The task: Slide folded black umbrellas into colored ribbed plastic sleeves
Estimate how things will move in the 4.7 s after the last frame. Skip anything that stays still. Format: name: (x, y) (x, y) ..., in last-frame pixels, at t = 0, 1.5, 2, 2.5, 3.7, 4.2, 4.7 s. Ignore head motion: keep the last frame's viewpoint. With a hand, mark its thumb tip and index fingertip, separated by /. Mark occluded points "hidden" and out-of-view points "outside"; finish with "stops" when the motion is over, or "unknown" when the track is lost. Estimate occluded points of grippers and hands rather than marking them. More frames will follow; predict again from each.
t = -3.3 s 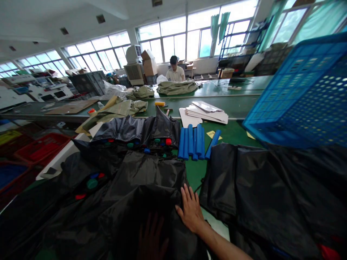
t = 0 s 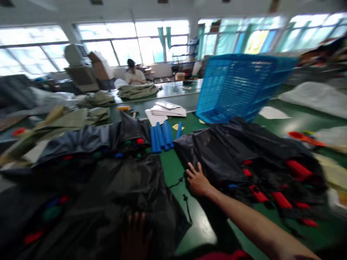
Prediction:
blue ribbed tube: (179, 131) (179, 131) (174, 132) (169, 132) hidden (172, 134) (172, 134)
stack of black fabric bags: (220, 160) (213, 157) stops
left hand: (147, 233)/(143, 216) (172, 206)/(163, 190) (166, 206)/(161, 195) (165, 207)/(161, 195) outside (132, 171)/(126, 183) unknown
right hand: (190, 186)/(187, 181) (171, 170)/(171, 170) (170, 143)/(174, 141) (172, 143)/(173, 138) unknown

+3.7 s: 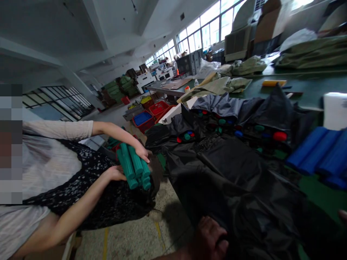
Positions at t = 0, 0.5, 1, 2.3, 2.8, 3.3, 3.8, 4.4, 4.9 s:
green ribbed tube: hidden hidden hidden hidden hidden hidden (291, 190) (260, 179) (263, 183)
left hand: (229, 248)/(228, 236) (267, 162)/(248, 164) unknown

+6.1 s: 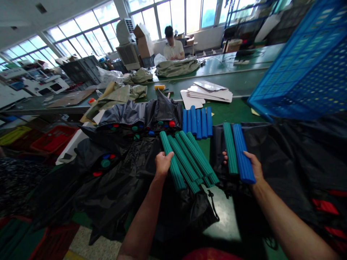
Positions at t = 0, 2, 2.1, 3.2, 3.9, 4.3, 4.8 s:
black fabric bag: (142, 160) (195, 162) (190, 152) hidden (158, 157) (156, 158) (155, 157)
left hand: (171, 153)/(169, 158) (186, 147)/(184, 144) (182, 141)/(179, 142) unknown

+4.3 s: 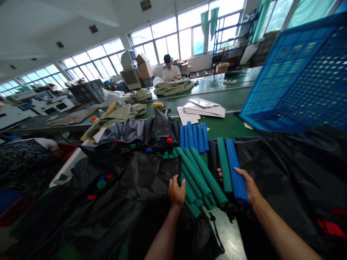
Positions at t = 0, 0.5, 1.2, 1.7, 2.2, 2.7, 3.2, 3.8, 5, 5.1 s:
blue ribbed tube: (236, 170) (236, 170) (230, 169) (229, 168) (198, 162) (164, 155) (160, 148) (151, 140) hidden hidden
black fabric bag: (155, 176) (153, 175) (147, 165) (111, 59) (147, 115) (144, 125) (144, 125) (143, 126) (144, 129) (144, 129)
left hand: (182, 180)/(178, 176) (175, 178)/(176, 179) (143, 152)/(145, 156) (140, 95)/(141, 96) (139, 123)/(141, 124) (147, 132)/(149, 131) (147, 131)/(150, 131) (147, 131)/(149, 132) (163, 206)/(166, 198) (169, 231)/(174, 222)
right hand: (233, 170)/(221, 168) (232, 170)/(221, 169) (224, 169)/(219, 167) (223, 169)/(223, 164) unknown

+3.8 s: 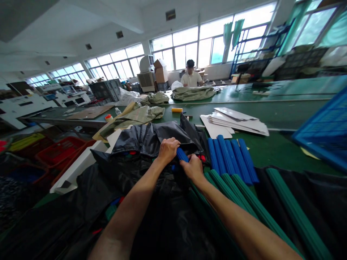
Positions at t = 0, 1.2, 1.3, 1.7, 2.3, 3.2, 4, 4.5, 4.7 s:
red ribbed tube: hidden hidden hidden hidden hidden hidden (317, 237) (295, 220) (288, 214)
left hand: (179, 144)/(179, 145) outside outside outside outside outside unknown
right hand: (181, 159)/(184, 157) outside outside outside outside outside outside (307, 256)/(305, 237) (306, 248)/(311, 251)

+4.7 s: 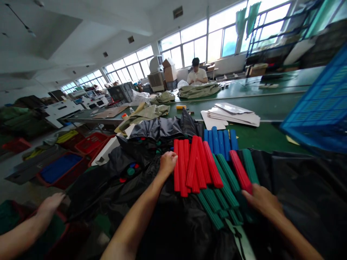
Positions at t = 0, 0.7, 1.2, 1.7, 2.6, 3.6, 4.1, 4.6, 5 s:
red ribbed tube: (241, 173) (181, 152) (173, 135) (175, 131) (170, 140) (172, 136) stops
green ribbed tube: hidden hidden hidden hidden hidden (222, 171) (227, 173) (197, 158) (176, 148)
left hand: (177, 158)/(178, 158) (169, 129)/(170, 128) (165, 124)/(167, 125) (167, 123)/(168, 120) (168, 128)/(168, 129) (167, 130)/(169, 128) (170, 127)/(171, 125) stops
right hand: (245, 189)/(250, 193) (187, 160)/(185, 158) (173, 136)/(173, 138) (178, 135)/(177, 137) (171, 145)/(173, 143) (189, 146)/(192, 142) (233, 186)/(237, 186) (209, 172)/(208, 166) (176, 147)/(176, 149)

